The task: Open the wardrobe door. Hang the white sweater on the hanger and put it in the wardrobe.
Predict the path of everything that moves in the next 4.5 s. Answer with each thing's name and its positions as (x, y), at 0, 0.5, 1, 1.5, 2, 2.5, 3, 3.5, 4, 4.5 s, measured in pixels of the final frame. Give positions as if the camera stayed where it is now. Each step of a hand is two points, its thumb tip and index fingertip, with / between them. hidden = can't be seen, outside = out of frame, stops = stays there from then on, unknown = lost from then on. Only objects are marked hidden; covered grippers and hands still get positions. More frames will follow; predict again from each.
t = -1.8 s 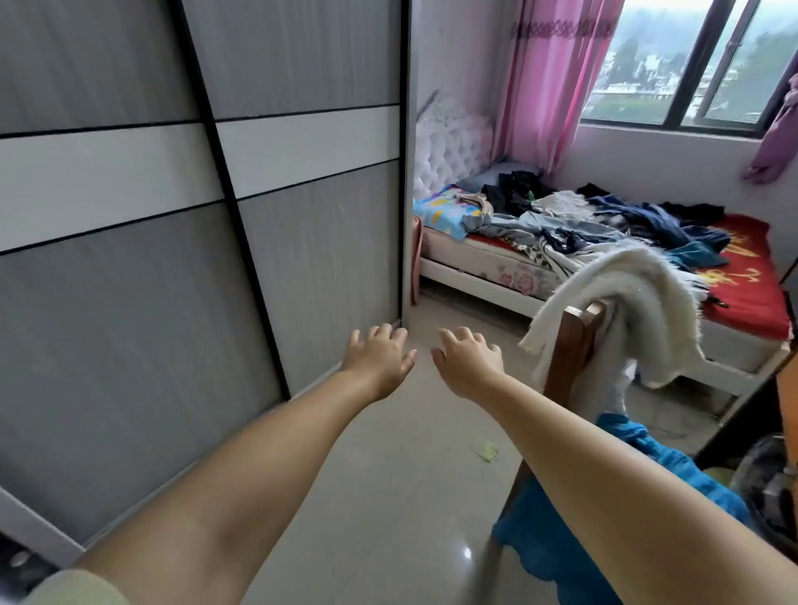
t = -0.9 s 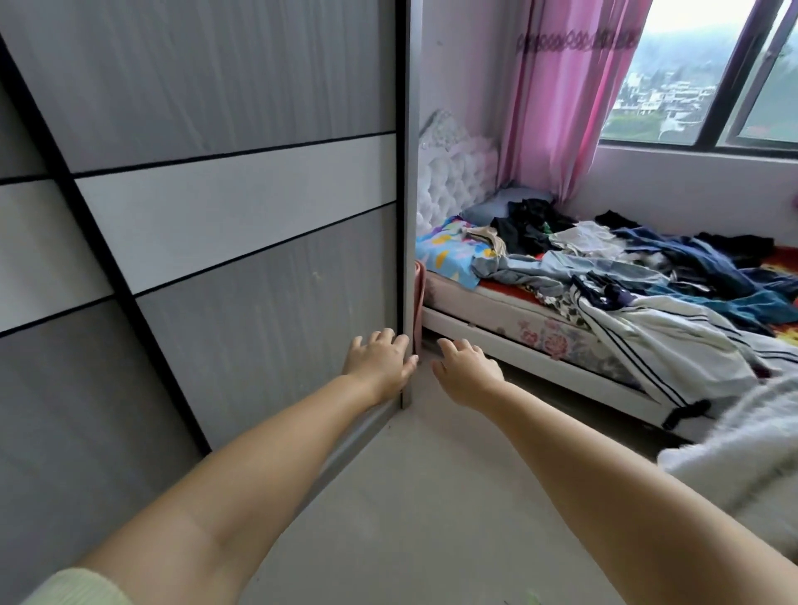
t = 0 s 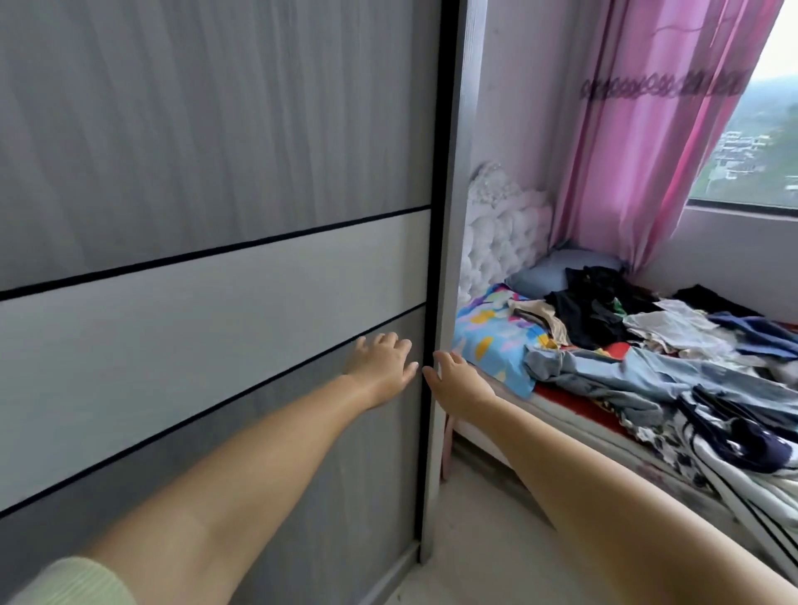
grey sliding wardrobe door with white stripe: (237, 318) (237, 318) (284, 285) (202, 311) outside outside outside outside outside hidden
left hand: (414, 359)/(403, 344) (417, 283)/(429, 267) (424, 277)/(425, 271) (363, 303)/(368, 297) (241, 353)/(237, 351) (62, 426)/(54, 432) outside outside (266, 366)/(273, 350) (634, 455)/(640, 438)
right hand: (428, 367)/(435, 358) (411, 309)/(434, 296) (403, 305)/(424, 295) (365, 325)/(371, 313) (242, 383)/(247, 382) (63, 477)/(102, 469) outside outside (301, 368)/(306, 363) (661, 470)/(657, 474)

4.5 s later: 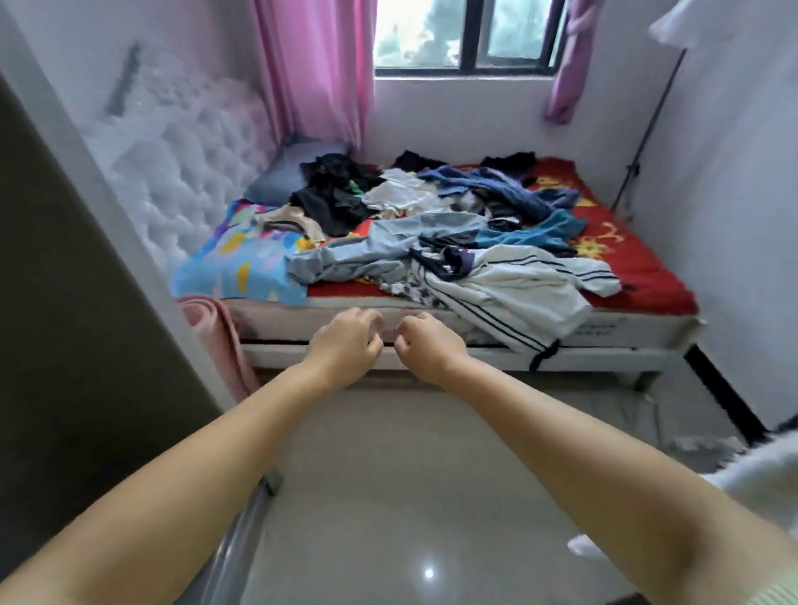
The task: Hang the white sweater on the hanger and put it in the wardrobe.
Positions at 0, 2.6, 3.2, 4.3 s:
fluffy white sweater: (757, 480) (582, 415) (400, 377) (127, 383)
left hand: (377, 329)/(380, 311) (481, 320)/(482, 328) (334, 262)/(349, 285) (55, 250)/(49, 273)
right hand: (400, 330)/(401, 332) (614, 280)/(608, 290) (360, 275)/(368, 257) (69, 290)/(105, 296)

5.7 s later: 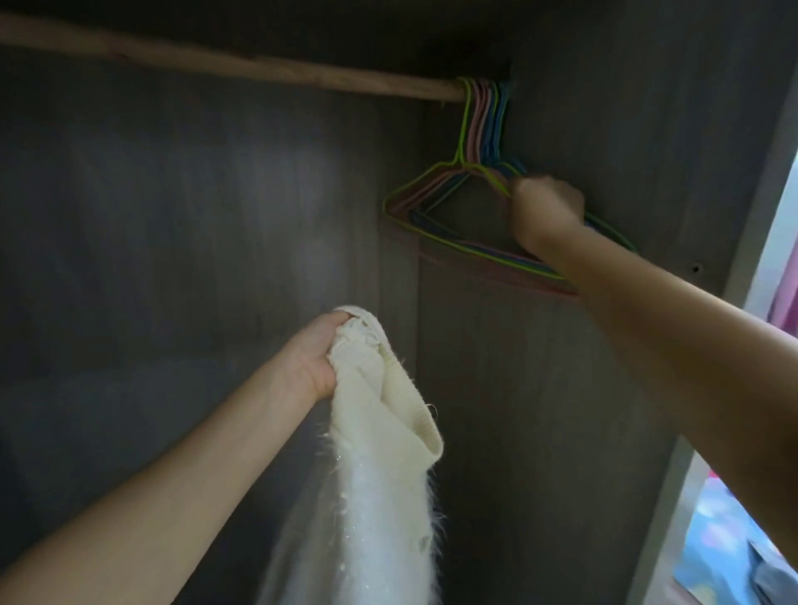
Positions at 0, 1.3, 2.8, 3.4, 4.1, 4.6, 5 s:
fluffy white sweater: (374, 480) outside outside (488, 593) (458, 572) (355, 584) (123, 446)
lime green hanger: (468, 212) (476, 553) (471, 531) (655, 489) (582, 396) (246, 416) outside
left hand: (354, 319)/(366, 328) (289, 429)/(302, 449) (314, 425)/(291, 447) (277, 524)/(221, 438) (117, 457)/(118, 415) (185, 362)/(169, 381) (44, 349)/(20, 320)
right hand: (529, 202)/(521, 192) (438, 504)/(462, 576) (512, 545)/(499, 534) (645, 400)/(674, 429) (591, 376)/(633, 418) (401, 442)/(412, 462) (70, 285)/(95, 325)

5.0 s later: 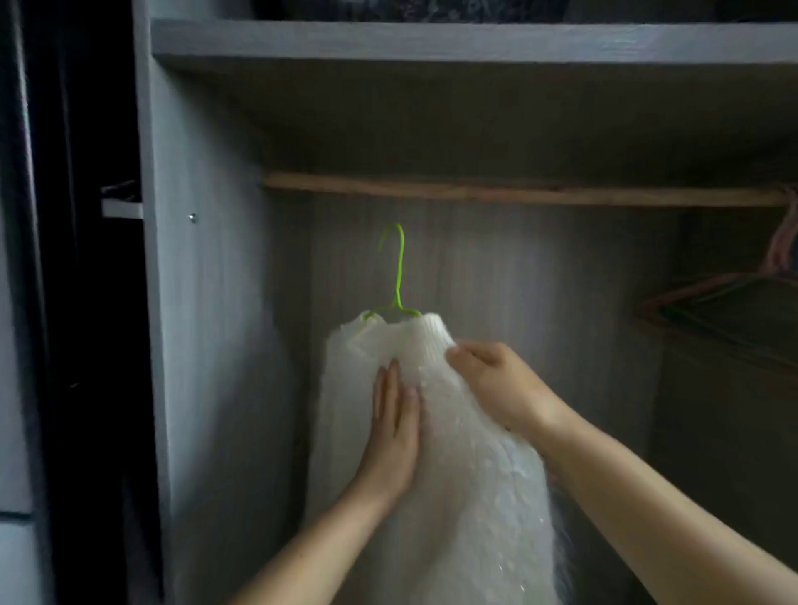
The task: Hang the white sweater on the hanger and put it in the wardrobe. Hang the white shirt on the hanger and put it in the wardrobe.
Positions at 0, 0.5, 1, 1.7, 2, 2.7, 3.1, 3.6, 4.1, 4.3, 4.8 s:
fluffy white sweater: (436, 468) (318, 390) (292, 463) outside stops
lime green hanger: (398, 306) (309, 227) (293, 249) hidden hidden hidden hidden hidden hidden hidden hidden
left hand: (409, 384)/(389, 361) (326, 316)/(315, 294) (314, 321)/(300, 290) outside unknown
right hand: (447, 348)/(445, 375) (333, 256)/(331, 277) (330, 275)/(322, 292) outside unknown

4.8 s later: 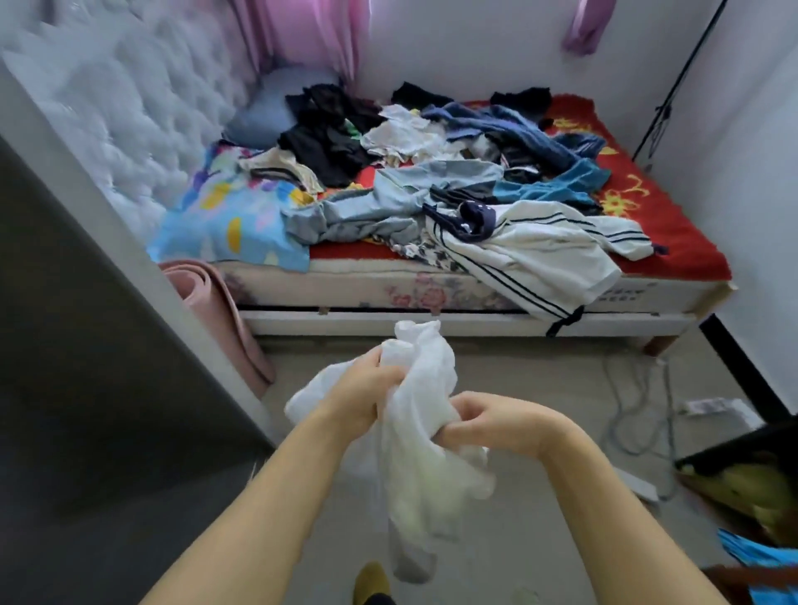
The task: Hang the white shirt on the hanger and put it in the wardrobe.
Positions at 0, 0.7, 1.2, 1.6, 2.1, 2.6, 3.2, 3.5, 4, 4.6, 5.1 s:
thin white shirt: (411, 430) (293, 338) (240, 297) (211, 325) (182, 386) (225, 326) (263, 250) (241, 236) (40, 355) outside outside
left hand: (429, 376)/(426, 372) (281, 310)/(288, 292) (122, 231)/(146, 243) (61, 148)/(106, 175) (74, 184)/(122, 211) (151, 246)/(144, 215) (233, 243)/(220, 229) (149, 250)/(108, 291) outside outside outside
right hand: (436, 446)/(435, 457) (299, 271)/(286, 279) (229, 222)/(223, 223) (207, 283)/(172, 244) (83, 235)/(108, 283) (106, 158)/(44, 144) (100, 25)/outside (157, 7)/outside outside outside outside

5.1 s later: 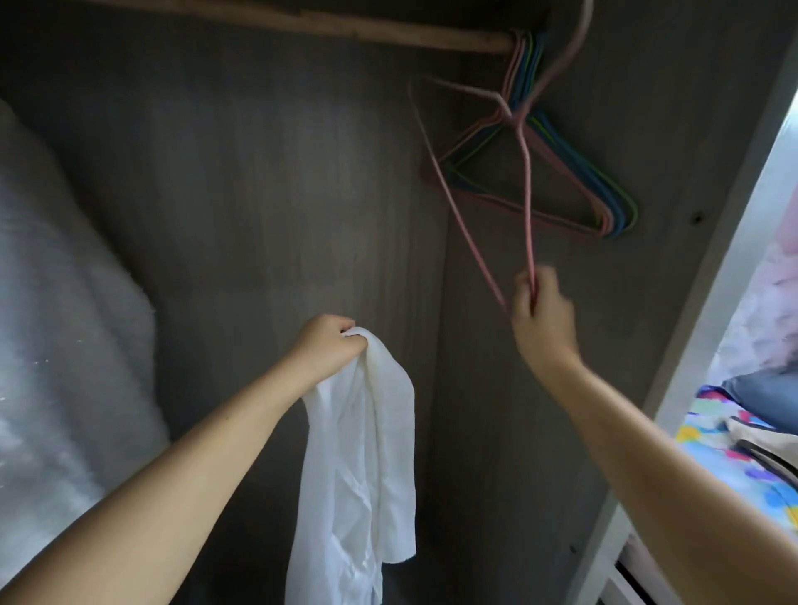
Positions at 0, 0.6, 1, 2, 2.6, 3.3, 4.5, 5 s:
thin white shirt: (359, 468) (372, 583) (449, 600) (381, 570) (357, 550) (415, 519) (305, 424) (139, 277)
pink hanger: (493, 175) (551, 571) (544, 594) (434, 487) (363, 435) (364, 372) (249, 248) (20, 43)
left hand: (355, 344)/(342, 342) (359, 400)/(358, 411) (506, 507)/(517, 492) (384, 413)/(366, 422) (312, 407)/(262, 432) (286, 392)/(287, 395) (173, 308)/(163, 282) (79, 140)/(109, 154)
right hand: (519, 285)/(518, 286) (553, 500)/(531, 526) (528, 517)/(511, 543) (488, 503)/(492, 524) (501, 405)/(486, 406) (515, 369)/(512, 376) (370, 294)/(352, 305) (91, 117)/(98, 115)

